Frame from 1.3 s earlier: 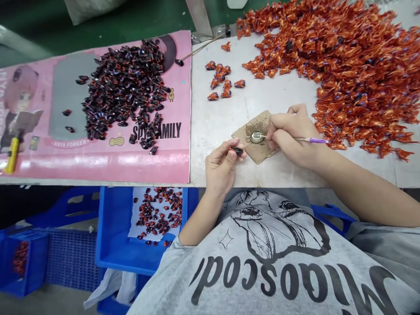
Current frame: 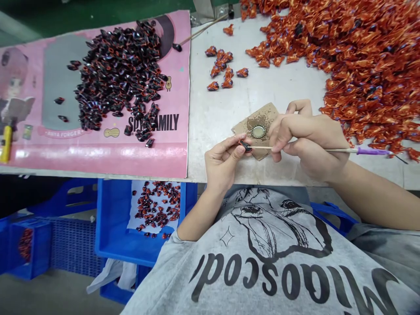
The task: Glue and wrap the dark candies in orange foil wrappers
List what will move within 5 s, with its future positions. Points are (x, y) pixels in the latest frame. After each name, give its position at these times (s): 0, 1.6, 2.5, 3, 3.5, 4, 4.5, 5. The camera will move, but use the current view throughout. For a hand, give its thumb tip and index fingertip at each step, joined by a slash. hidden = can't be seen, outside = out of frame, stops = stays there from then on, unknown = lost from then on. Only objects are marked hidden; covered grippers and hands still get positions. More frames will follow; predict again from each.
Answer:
wooden glue stick with purple end: (322, 150) hidden (344, 59) (389, 60) (300, 118) (289, 131) (311, 124) (314, 128)
dark candy: (246, 147) (248, 145) (246, 150) (238, 144) (242, 136) (237, 136) (250, 146) (256, 141)
orange foil wrapper: hidden hidden hidden (316, 75) (256, 135) (252, 132) (264, 137) (264, 141)
left hand: (248, 146)/(244, 136) (248, 148)/(247, 135) (247, 150)/(244, 138) (238, 147)/(240, 133) (238, 132)/(244, 121) (240, 134)/(240, 125) (250, 145)/(249, 129) (266, 144)/(258, 129)

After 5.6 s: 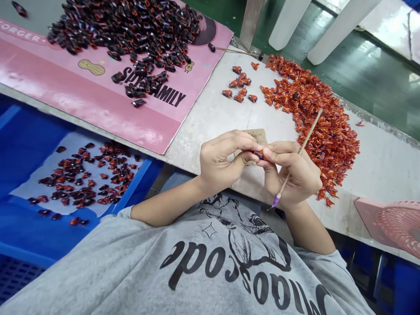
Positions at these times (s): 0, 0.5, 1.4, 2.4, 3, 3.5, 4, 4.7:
wooden glue stick with purple end: (297, 157) (304, 153) (291, 155) (284, 152) (286, 153) (281, 153) stops
left hand: (267, 155)/(260, 153) (270, 142)/(261, 161) (269, 146)/(261, 159) (265, 146)/(252, 162) (261, 157)/(255, 149) (254, 156)/(256, 155) stops
right hand: (259, 155)/(259, 159) (260, 157)/(263, 149) (285, 143)/(266, 158) (248, 157)/(256, 154) (261, 150)/(256, 150) (257, 155)/(251, 151) (255, 156)/(251, 153) (255, 157)/(250, 154)

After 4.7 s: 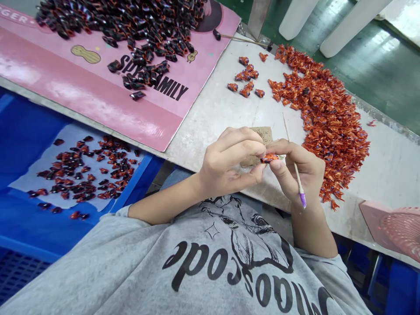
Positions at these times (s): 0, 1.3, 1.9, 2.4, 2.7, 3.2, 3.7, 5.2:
wooden glue stick with purple end: (294, 159) (293, 159) (310, 147) (316, 155) (301, 148) (308, 148) (303, 145) (281, 148)
dark candy: (264, 159) (264, 157) (245, 97) (232, 56) stops
orange foil wrapper: (270, 157) (270, 155) (248, 94) (233, 53) stops
bunch of dark candies: (139, 76) (139, 76) (139, 76) (135, 39) (147, 19) (175, 61) (192, 100) (177, 103)
left hand: (264, 161)/(264, 161) (267, 161)/(265, 156) (227, 54)/(232, 54) (183, 95)/(172, 48) (181, 63)/(173, 15) (192, 84)/(191, 59) (192, 102)/(191, 80) (234, 122)/(234, 120)
right hand: (263, 161)/(257, 156) (265, 156)/(260, 153) (288, 132)/(282, 122) (290, 140)/(283, 129) (285, 134)/(269, 132) (291, 127)/(270, 132) (299, 122)/(270, 138) (280, 143)/(268, 148)

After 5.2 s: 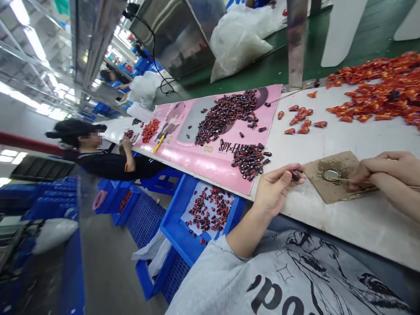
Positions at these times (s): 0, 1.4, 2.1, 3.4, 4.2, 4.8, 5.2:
wooden glue stick with purple end: (374, 182) outside outside hidden outside outside outside
dark candy: (295, 175) (321, 189) (323, 191) (326, 193) (326, 199) (323, 193) (347, 172)
orange foil wrapper: hidden hidden hidden hidden hidden outside (359, 172)
left hand: (297, 174)/(297, 168) (324, 193)/(316, 180) (326, 195)/(317, 181) (328, 196)/(321, 184) (327, 202)/(321, 190) (324, 193)/(319, 182) (352, 171)/(341, 162)
right hand: (369, 176)/(353, 184) (363, 186)/(350, 204) (387, 178)/(356, 197) outside/(396, 165) outside outside (368, 172)/(350, 171)

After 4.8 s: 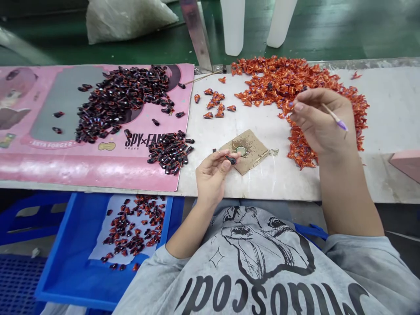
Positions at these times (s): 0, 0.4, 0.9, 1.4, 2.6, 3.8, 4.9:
wooden glue stick with purple end: (326, 108) (279, 133) (282, 139) (280, 148) (286, 147) (289, 133) (272, 149)
dark candy: (232, 160) (240, 137) (231, 146) (239, 150) (247, 157) (216, 130) (205, 113)
orange foil wrapper: (290, 107) (250, 136) (248, 147) (245, 150) (253, 156) (219, 130) (207, 111)
left hand: (232, 160)/(228, 152) (242, 135)/(238, 130) (233, 143)/(232, 138) (251, 152)/(240, 147) (251, 155)/(249, 149) (224, 127)/(220, 129) (221, 150)/(222, 144)
right hand: (288, 107)/(294, 100) (256, 135)/(245, 136) (253, 151)/(244, 144) (247, 161)/(241, 147) (246, 167)/(242, 146) (250, 146)/(252, 114) (253, 145)/(253, 153)

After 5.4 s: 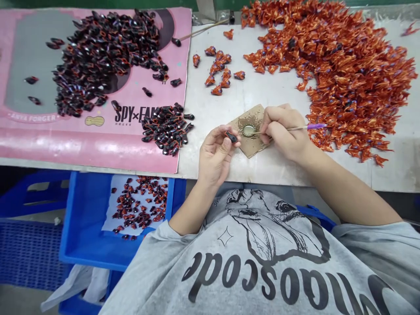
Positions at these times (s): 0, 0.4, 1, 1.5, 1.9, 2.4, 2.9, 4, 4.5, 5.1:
wooden glue stick with purple end: (289, 129) (315, 129) (314, 135) (316, 135) (314, 137) (311, 139) hidden (336, 69) (304, 120) (287, 127)
dark candy: (232, 136) (243, 135) (246, 134) (247, 135) (251, 136) (251, 136) (253, 134) (232, 149) (230, 145) (221, 152)
orange foil wrapper: hidden hidden hidden hidden hidden hidden hidden (301, 85) (260, 123) (248, 126)
left hand: (232, 139)/(229, 128) (242, 140)/(234, 132) (245, 138)/(238, 134) (247, 139)/(238, 134) (250, 142)/(241, 135) (251, 142)/(242, 135) (250, 140)/(243, 134) (239, 140)/(235, 138) (244, 133)/(243, 132) (236, 139)/(237, 136)
right hand: (260, 123)/(265, 134) (282, 118)/(288, 129) (274, 124)/(280, 137) (276, 121)/(280, 137) (273, 126)/(278, 142) (271, 129)/(275, 147) outside/(394, 7) (297, 90)/(297, 86) (261, 126)/(266, 120) (252, 135)/(244, 131)

